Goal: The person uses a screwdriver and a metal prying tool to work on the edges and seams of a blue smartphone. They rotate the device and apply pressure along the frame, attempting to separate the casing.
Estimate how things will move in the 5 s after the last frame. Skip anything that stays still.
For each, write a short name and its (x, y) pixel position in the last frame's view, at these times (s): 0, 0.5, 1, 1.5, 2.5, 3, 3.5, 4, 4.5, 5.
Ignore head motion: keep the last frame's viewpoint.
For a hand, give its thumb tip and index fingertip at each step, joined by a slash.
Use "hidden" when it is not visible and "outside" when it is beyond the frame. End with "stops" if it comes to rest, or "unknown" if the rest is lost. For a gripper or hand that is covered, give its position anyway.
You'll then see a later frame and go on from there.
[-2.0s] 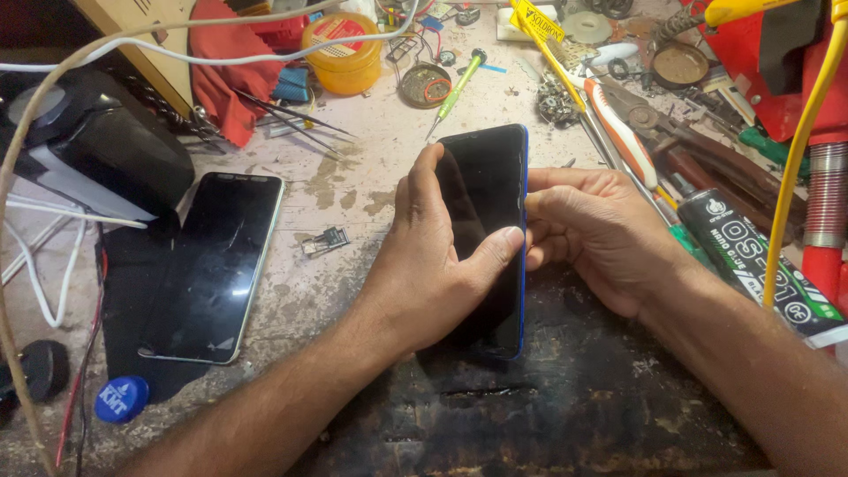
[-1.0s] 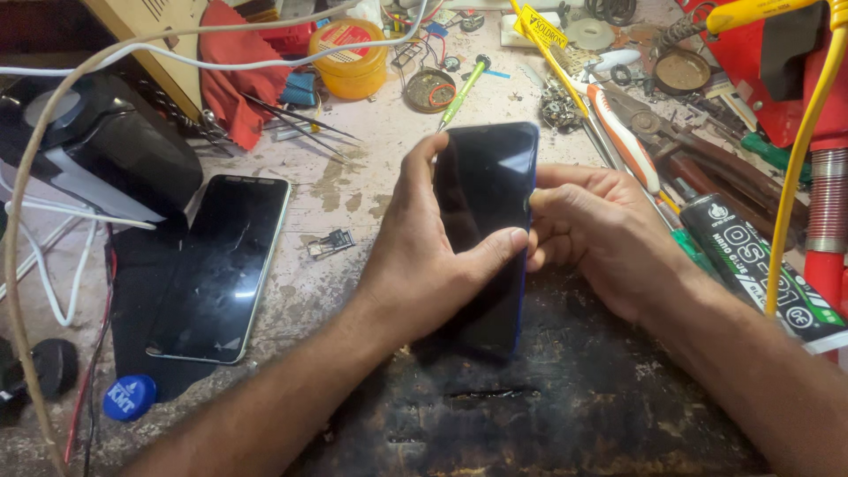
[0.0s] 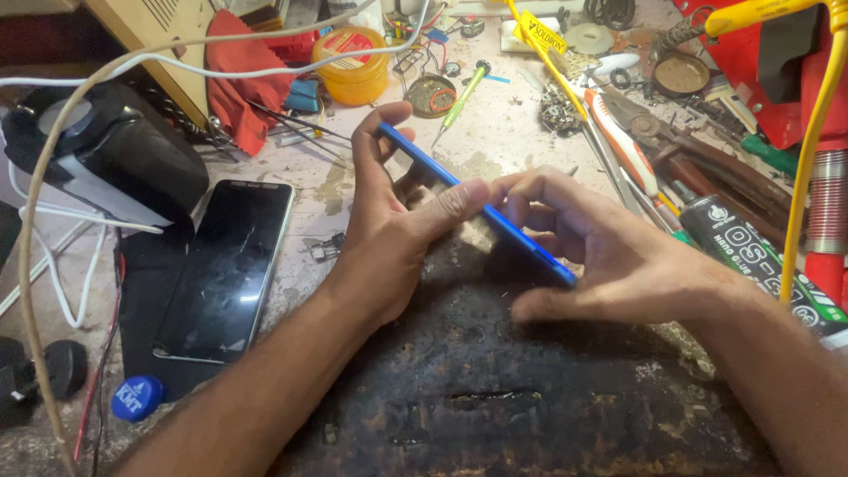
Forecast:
blue smartphone: (474, 212) (473, 207) (469, 190) (461, 181) (477, 190) (498, 216) (508, 229) (494, 217) (501, 184) (491, 176)
left hand: (473, 193)/(405, 111) (492, 197)/(414, 89) (523, 210)/(384, 48) (498, 185)/(383, 53) (473, 182)/(395, 79) (502, 205)/(424, 82) (548, 239)/(445, 100) (539, 236)/(431, 64) (518, 247)/(483, 75) (493, 239)/(480, 64)
right hand: (524, 315)/(504, 227) (577, 297)/(507, 199) (559, 280)/(507, 193) (554, 251)/(517, 186) (537, 211)/(506, 172) (521, 188)/(525, 195) (506, 160)/(487, 144) (546, 107)/(510, 53) (572, 120)/(553, 116) (565, 138)/(544, 132)

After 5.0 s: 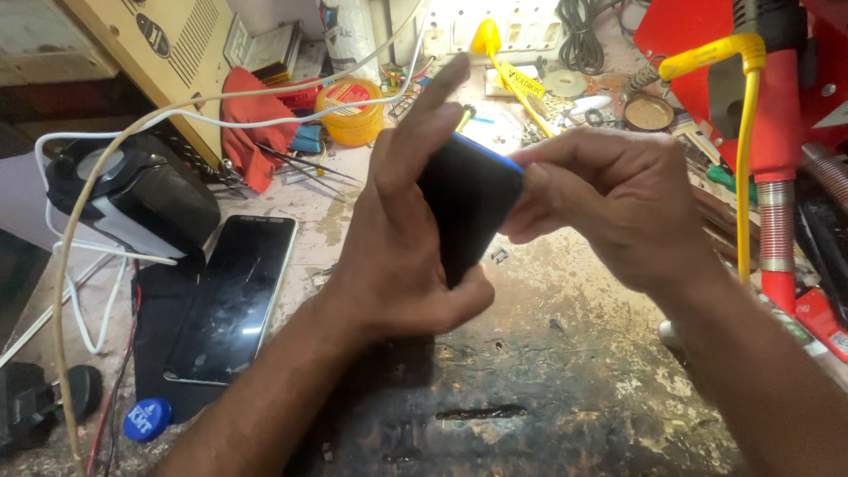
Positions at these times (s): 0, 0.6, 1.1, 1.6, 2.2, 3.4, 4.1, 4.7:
blue smartphone: (466, 205) (402, 210) (388, 247) (402, 271) (414, 277) (401, 267) (405, 278) (408, 287)
green-handled screwdriver: hidden (643, 238) (643, 238) (643, 238) (643, 235) (506, 232) (501, 236) (505, 242)
left hand: (471, 259)/(441, 123) (437, 199)/(357, 75) (395, 162)/(387, 131) (421, 174)/(420, 200) (442, 184)/(443, 192) (465, 223)/(384, 176) (462, 233)/(372, 200) (462, 239)/(371, 211)
right hand: (530, 172)/(514, 167) (450, 283)/(428, 224) (492, 219)/(478, 168) (658, 139)/(653, 110) (649, 252)/(651, 236) (501, 237)/(474, 204) (502, 248)/(463, 216) (479, 237)/(457, 218)

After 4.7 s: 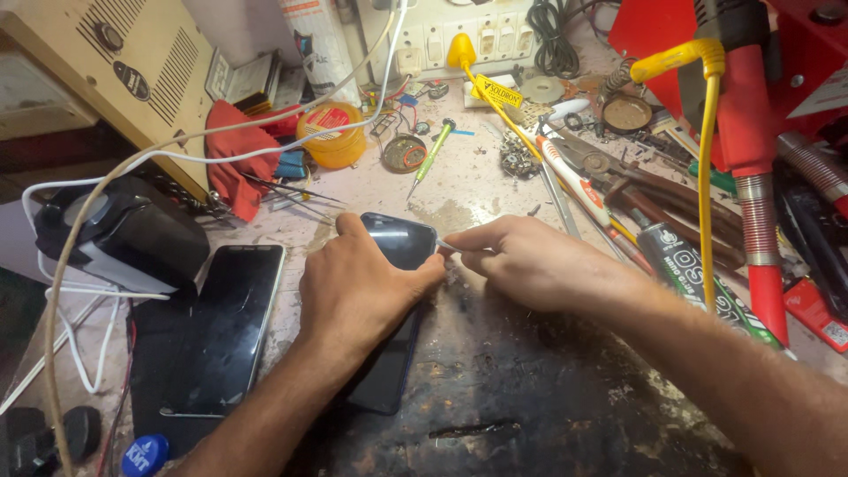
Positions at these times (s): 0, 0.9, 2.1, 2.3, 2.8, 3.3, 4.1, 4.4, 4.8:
green-handled screwdriver: (484, 261) (515, 268) (463, 250) (462, 250) (464, 247) (462, 247) (460, 246) (507, 256) (520, 246)
left hand: (443, 261)/(353, 239) (445, 260)/(351, 241) (456, 260)/(362, 243) (464, 259)/(366, 244) (459, 258)/(367, 242) (462, 259)/(367, 244) (463, 256)/(367, 239) (452, 258)/(369, 240) (445, 264)/(369, 243)
right hand: (461, 257)/(439, 240) (455, 256)/(435, 255) (464, 260)/(465, 278) (461, 260)/(460, 265) (472, 258)/(457, 257) (468, 254)/(449, 255) (462, 255)/(454, 247) (500, 271)/(470, 243) (521, 278)/(521, 222)

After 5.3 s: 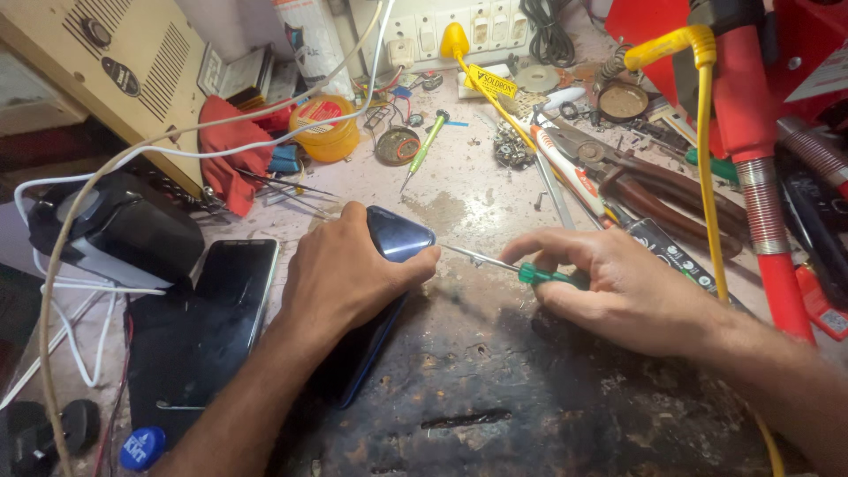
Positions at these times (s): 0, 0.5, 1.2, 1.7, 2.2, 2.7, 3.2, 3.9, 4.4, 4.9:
green-handled screwdriver: (517, 269) (516, 259) (511, 258) (506, 255) (503, 247) (498, 246) (487, 244) (483, 241) stops
left hand: (432, 258)/(360, 238) (432, 256)/(362, 239) (434, 253)/(362, 237) (433, 251)/(359, 237) (433, 242)/(360, 235) (439, 249)/(358, 234) (439, 249)/(360, 236) (436, 248)/(358, 234) (443, 244)/(362, 230) (445, 246)/(361, 231)
right hand: (538, 285)/(509, 254) (526, 272)/(498, 247) (510, 266)/(491, 248) (510, 271)/(487, 248) (497, 261)/(488, 251) (495, 252)/(487, 248) (504, 251)/(515, 258) (506, 249)/(519, 255) (496, 241)/(507, 249) (498, 239)/(507, 246)

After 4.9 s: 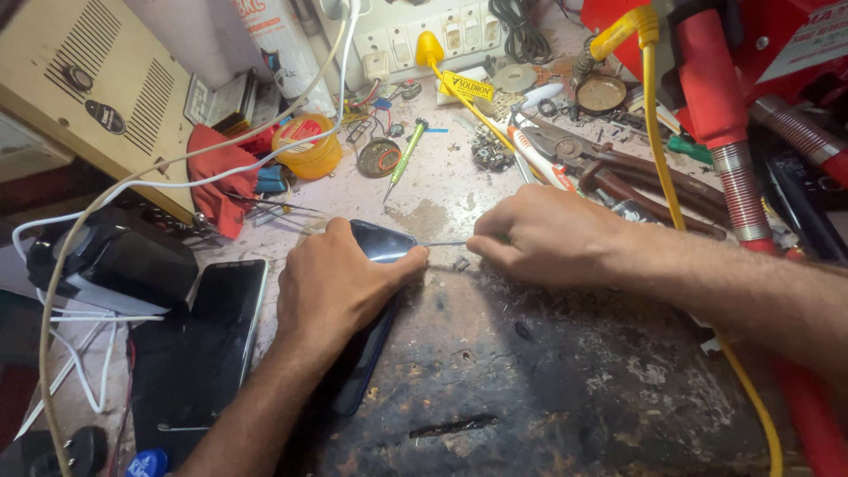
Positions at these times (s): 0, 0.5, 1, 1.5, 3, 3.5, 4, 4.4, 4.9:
blue smartphone: (366, 315) (365, 318) (368, 314) (369, 315) (326, 276) (349, 278) (359, 278) (372, 280) (389, 273)
green-handled screwdriver: (461, 242) (457, 244) (452, 239) (453, 237) (489, 192) (454, 241) (463, 237) (437, 242) (445, 216)
left hand: (424, 257)/(343, 247) (423, 259)/(341, 250) (423, 254)/(341, 244) (423, 253)/(344, 244) (395, 260)/(297, 196) (419, 289)/(330, 191) (428, 295)/(333, 209) (349, 210)/(351, 195) (386, 225)/(367, 204)
right hand: (477, 246)/(489, 252) (469, 249)/(510, 254) (463, 239)/(488, 250) (464, 237)/(499, 250) (476, 227)/(483, 227) (437, 278)/(417, 253) (441, 279)/(423, 261) (419, 280)/(400, 259) (429, 265)/(417, 255)

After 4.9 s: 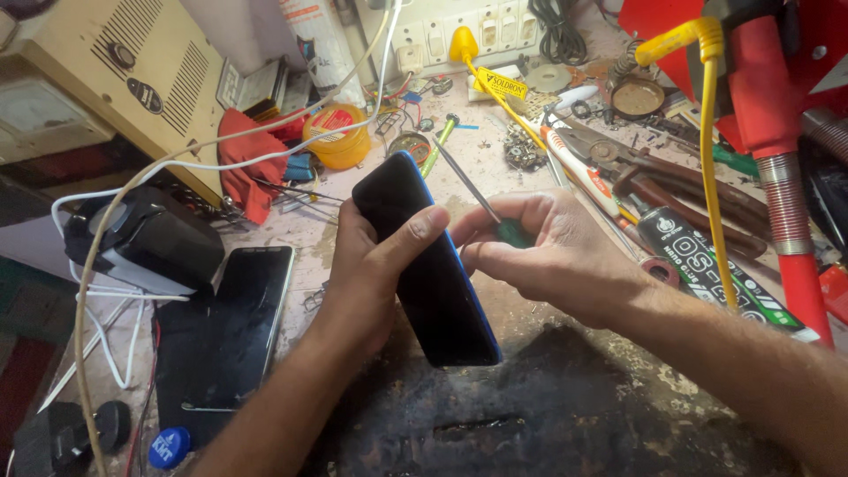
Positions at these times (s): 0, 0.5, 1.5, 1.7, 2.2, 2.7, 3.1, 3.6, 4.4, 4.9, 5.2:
blue smartphone: (428, 262) (428, 261) (388, 263) (385, 259) (386, 259) (409, 265) (382, 247) (388, 221) (360, 203) (365, 200) (380, 196)
green-handled screwdriver: (488, 209) (485, 236) (485, 258) (479, 268) (480, 271) (471, 278) (476, 263) (496, 231) (503, 257) (510, 258) (510, 274)
left hand: (433, 214)/(408, 193) (442, 205)/(401, 195) (359, 198)/(341, 193) (357, 201)/(344, 194) (366, 199)/(346, 189) (390, 197)/(374, 187) (361, 195)/(340, 184) (434, 235)/(398, 210) (418, 225)/(348, 181) (432, 231)/(350, 175) (444, 231)/(348, 174)
right hand: (470, 257)/(455, 247) (466, 284)/(455, 279) (474, 315)/(444, 307) (468, 321)/(454, 319) (471, 319)/(448, 312) (458, 329)/(456, 328) (460, 316)/(441, 293) (483, 265)/(459, 238) (500, 279)/(457, 246) (516, 282)/(473, 253) (529, 281)/(473, 260)

